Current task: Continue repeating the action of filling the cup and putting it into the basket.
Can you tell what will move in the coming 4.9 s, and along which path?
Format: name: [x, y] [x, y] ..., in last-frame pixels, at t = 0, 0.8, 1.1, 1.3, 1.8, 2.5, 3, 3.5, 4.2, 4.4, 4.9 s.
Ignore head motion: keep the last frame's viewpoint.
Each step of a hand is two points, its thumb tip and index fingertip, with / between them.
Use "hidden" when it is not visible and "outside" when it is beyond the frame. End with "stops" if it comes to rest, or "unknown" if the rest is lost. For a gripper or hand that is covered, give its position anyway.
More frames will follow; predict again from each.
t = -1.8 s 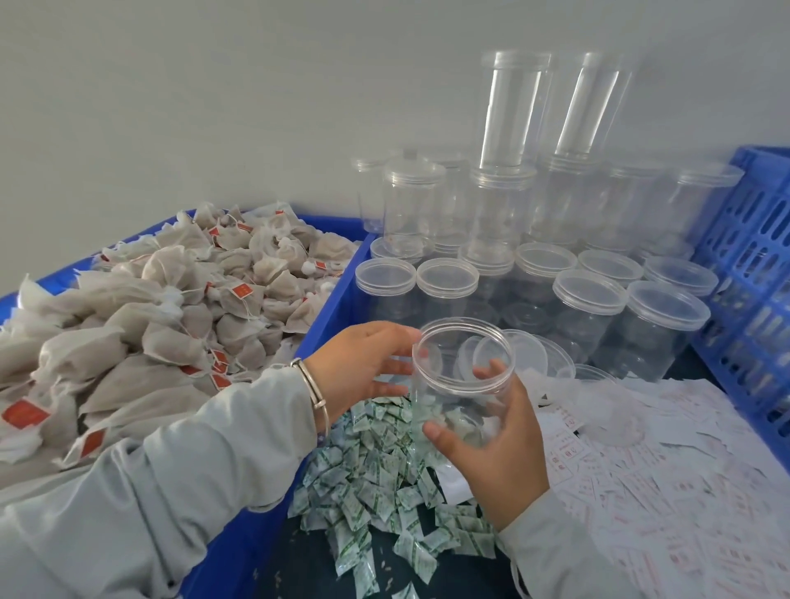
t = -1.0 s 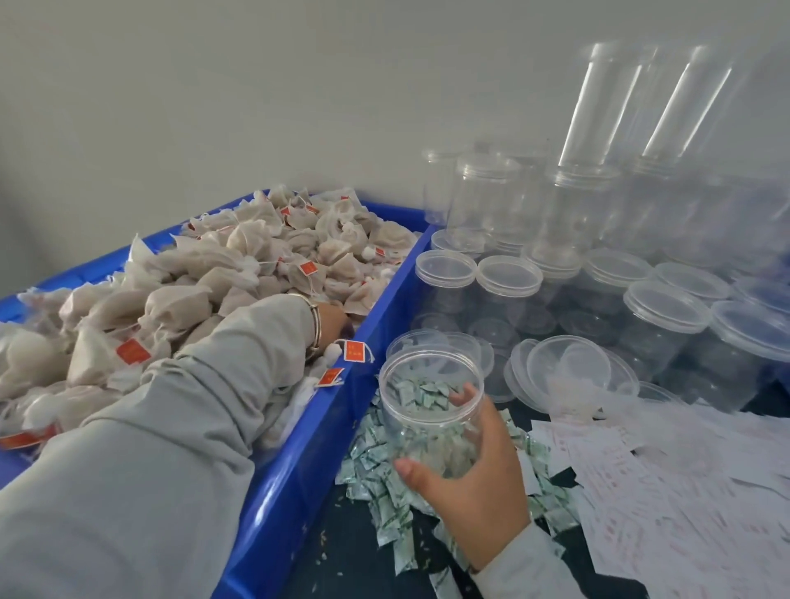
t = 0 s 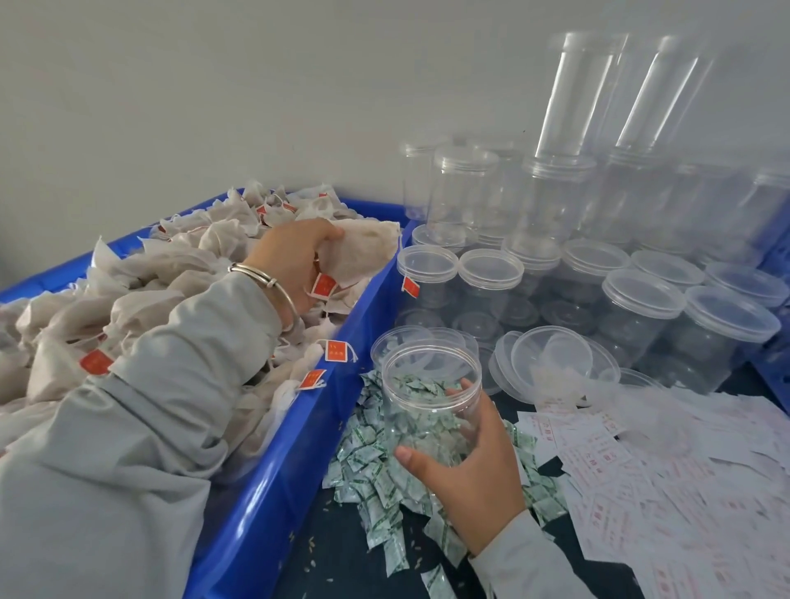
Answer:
tea bag with red tag: [360, 249] [426, 426] [439, 431] [441, 433] [441, 437] [440, 437] [434, 440] [432, 443] [439, 440] [438, 444] [435, 448]
tea bag with red tag: hidden hidden hidden hidden hidden hidden [402, 281] [433, 385] [442, 401] stops
left hand: [339, 230]/[338, 231] [410, 335]/[430, 330] [323, 293]/[351, 289] [303, 337]/[329, 326] [302, 321]/[298, 319] [306, 263]/[327, 272] [354, 219]/[348, 233] [436, 324]/[432, 335] [367, 261]/[380, 259] [314, 285]/[327, 271] [309, 324]/[299, 325]
right hand: [387, 465]/[437, 384] [387, 463]/[444, 376] [391, 459]/[453, 378] [391, 458]/[455, 377] [389, 460]/[451, 380] [386, 461]/[446, 381] [381, 464]/[441, 377] [383, 468]/[441, 379] [387, 464]/[448, 378] [383, 465]/[446, 378] [381, 473]/[441, 380]

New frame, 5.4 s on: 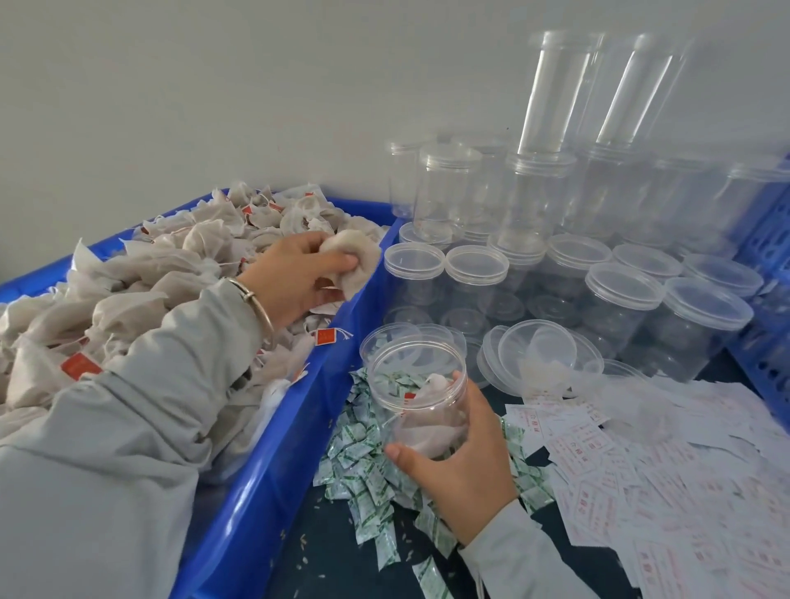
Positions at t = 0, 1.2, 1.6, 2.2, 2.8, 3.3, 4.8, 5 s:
tea bag with red tag: [351, 259] [410, 398] [411, 398] [411, 396] hidden hidden hidden hidden
tea bag with red tag: hidden hidden hidden [318, 244] [445, 357] [428, 425] stops
tea bag with red tag: hidden hidden hidden hidden hidden hidden [309, 302] [332, 271]
left hand: [353, 261]/[352, 254] [279, 298]/[289, 286] [278, 317]/[271, 309] [296, 229]/[311, 228] [411, 336]/[422, 340] [403, 332]/[430, 344] [301, 274]/[299, 286] [307, 239]/[313, 247]

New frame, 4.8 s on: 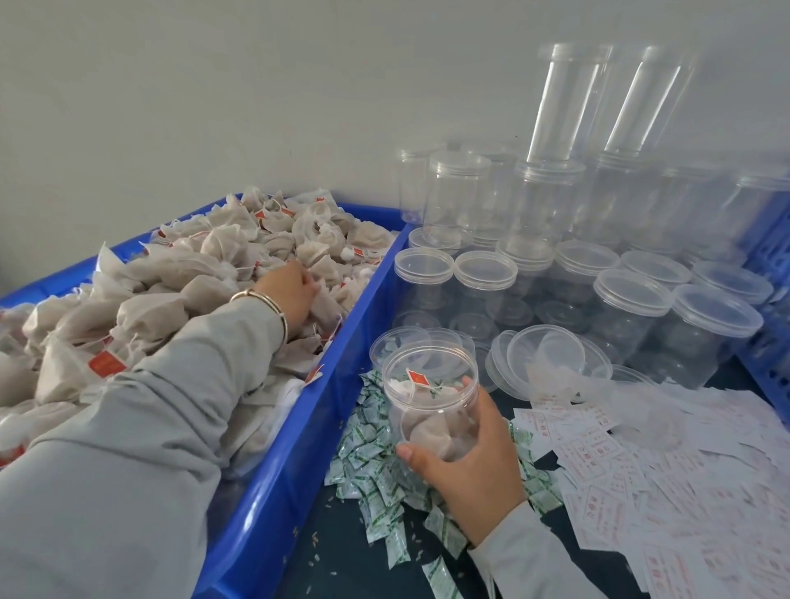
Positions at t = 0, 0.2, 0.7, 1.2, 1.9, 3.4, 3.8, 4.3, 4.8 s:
clear plastic jar: [431, 403] [430, 402] [433, 405] [456, 393] [429, 341] [458, 395] [458, 379] [459, 383] [458, 392]
tea bag with red tag: [321, 305] [344, 275] [441, 359] [473, 398] [446, 339] [480, 388] [482, 367] [483, 373] hidden
white paper slip: hidden hidden hidden hidden hidden [505, 460] [494, 462] [524, 442] [510, 338]
left hand: [313, 278]/[311, 289] [321, 243]/[326, 251] [426, 324]/[426, 325] [481, 365]/[476, 308] [463, 334]/[427, 277] [488, 421]/[475, 325] [494, 397]/[464, 310] [496, 404]/[467, 311] [491, 415]/[472, 321]
right hand: [389, 462]/[435, 378] [389, 462]/[439, 377] [392, 460]/[435, 381] [405, 443]/[454, 376] [438, 443]/[438, 421] [545, 371]/[537, 368] [488, 464]/[496, 420] [522, 443]/[506, 439] [488, 336]/[486, 330]

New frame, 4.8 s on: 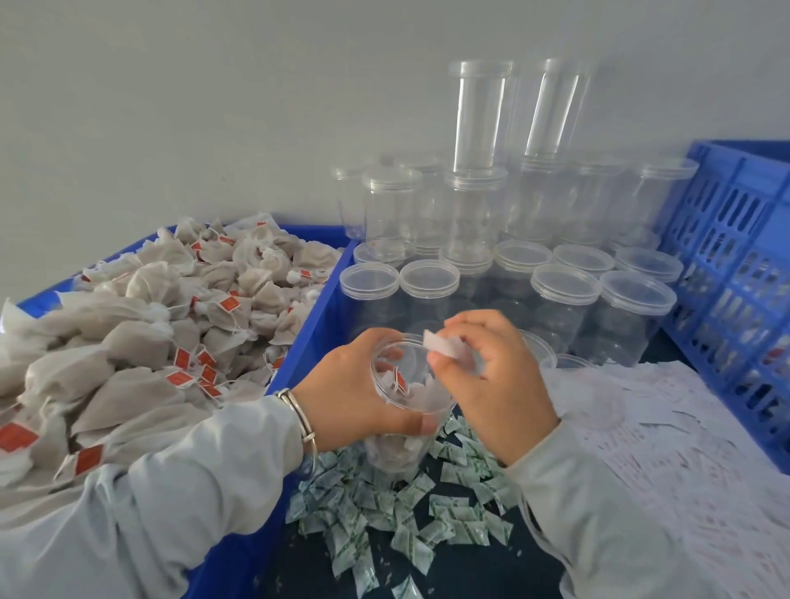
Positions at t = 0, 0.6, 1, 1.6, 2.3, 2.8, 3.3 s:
clear plastic jar: [406, 405] [403, 399] [410, 388] [420, 385] outside hidden outside
tea bag with red tag: hidden hidden hidden [456, 383] outside hidden hidden
white paper slip: [447, 346] [408, 366] [413, 360] [424, 355] hidden hidden hidden
left hand: [438, 424]/[414, 332] [437, 424]/[415, 335] [443, 427]/[423, 321] [457, 427]/[428, 301] [467, 371]/[495, 369] outside outside
right hand: [427, 347]/[424, 340] [413, 358]/[420, 349] [436, 361]/[437, 345] [464, 345]/[470, 388] outside outside outside

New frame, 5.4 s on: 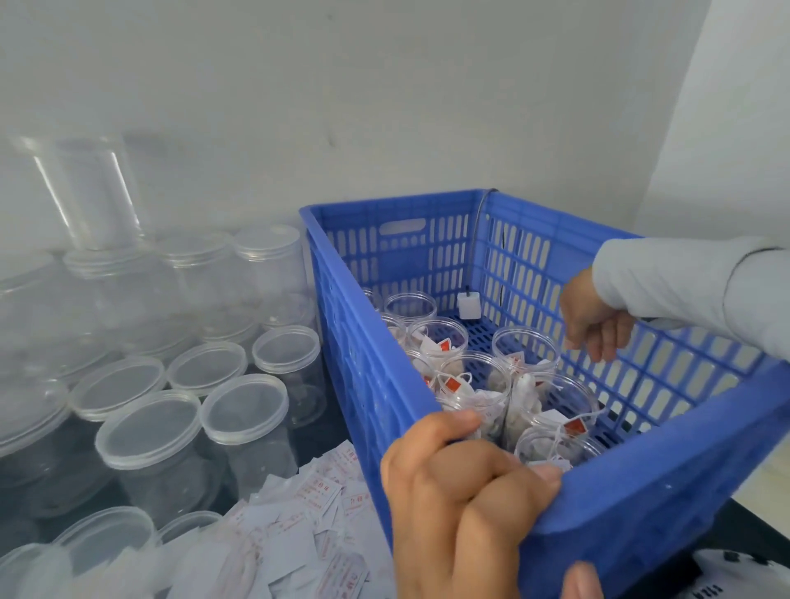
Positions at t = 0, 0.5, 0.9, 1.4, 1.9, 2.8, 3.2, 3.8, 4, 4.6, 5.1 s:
clear plastic jar: [164, 469] [164, 469] [164, 469] [168, 446] [88, 437] outside outside outside outside outside outside
clear round jar lid: [148, 429] [148, 429] [148, 429] [148, 419] [61, 400] outside outside outside outside outside outside
left hand: [617, 525]/[581, 467] [436, 592]/[451, 429] outside outside outside unknown
right hand: [573, 346]/[589, 352] [324, 238]/[333, 274] [59, 477]/[94, 458] [103, 467]/[176, 381] [19, 456]/[83, 338] outside outside outside outside unknown

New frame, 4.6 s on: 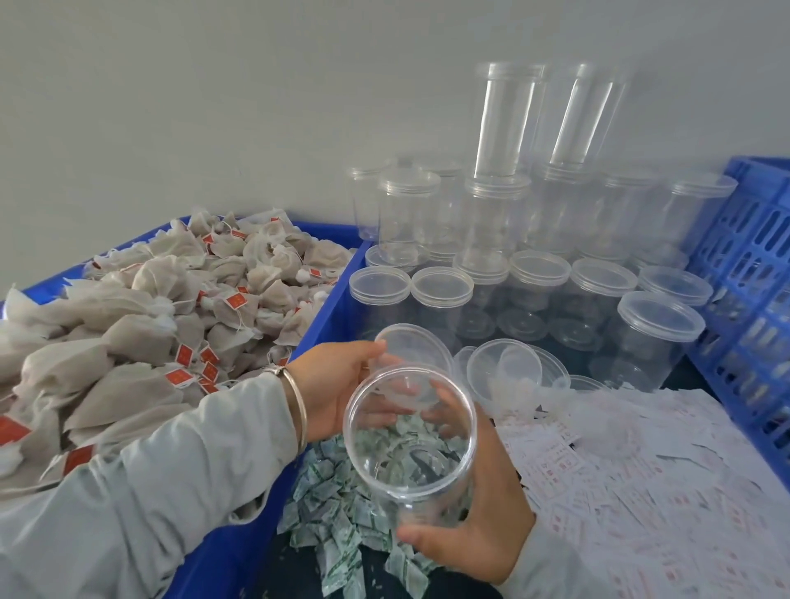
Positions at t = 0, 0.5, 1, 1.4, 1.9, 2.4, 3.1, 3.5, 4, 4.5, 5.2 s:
clear plastic jar: [416, 459] [440, 425] [436, 429] [440, 426] [412, 429] [407, 438] [397, 447] stops
clear round jar lid: [413, 361] [455, 347] hidden hidden hidden hidden hidden hidden hidden hidden hidden
tea bag with red tag: hidden hidden hidden hidden hidden [291, 295] [377, 385] [397, 477] stops
left hand: [386, 345]/[418, 373] [390, 353]/[403, 365] [351, 313]/[362, 311] [207, 288]/[233, 275] [241, 359]/[239, 341] [302, 289]/[294, 273] [373, 390]/[394, 363] [381, 390]/[396, 363] [278, 314]/[296, 301] [308, 322]/[308, 316] [282, 302]/[272, 294]
right hand: [383, 505]/[426, 369] [403, 480]/[450, 374] [412, 477]/[442, 392] [405, 486]/[447, 379] [377, 504]/[423, 382] [368, 515]/[420, 395] [365, 512]/[409, 399] [364, 516]/[409, 400] [361, 520]/[408, 401] [358, 520]/[406, 408] [363, 517]/[414, 401]

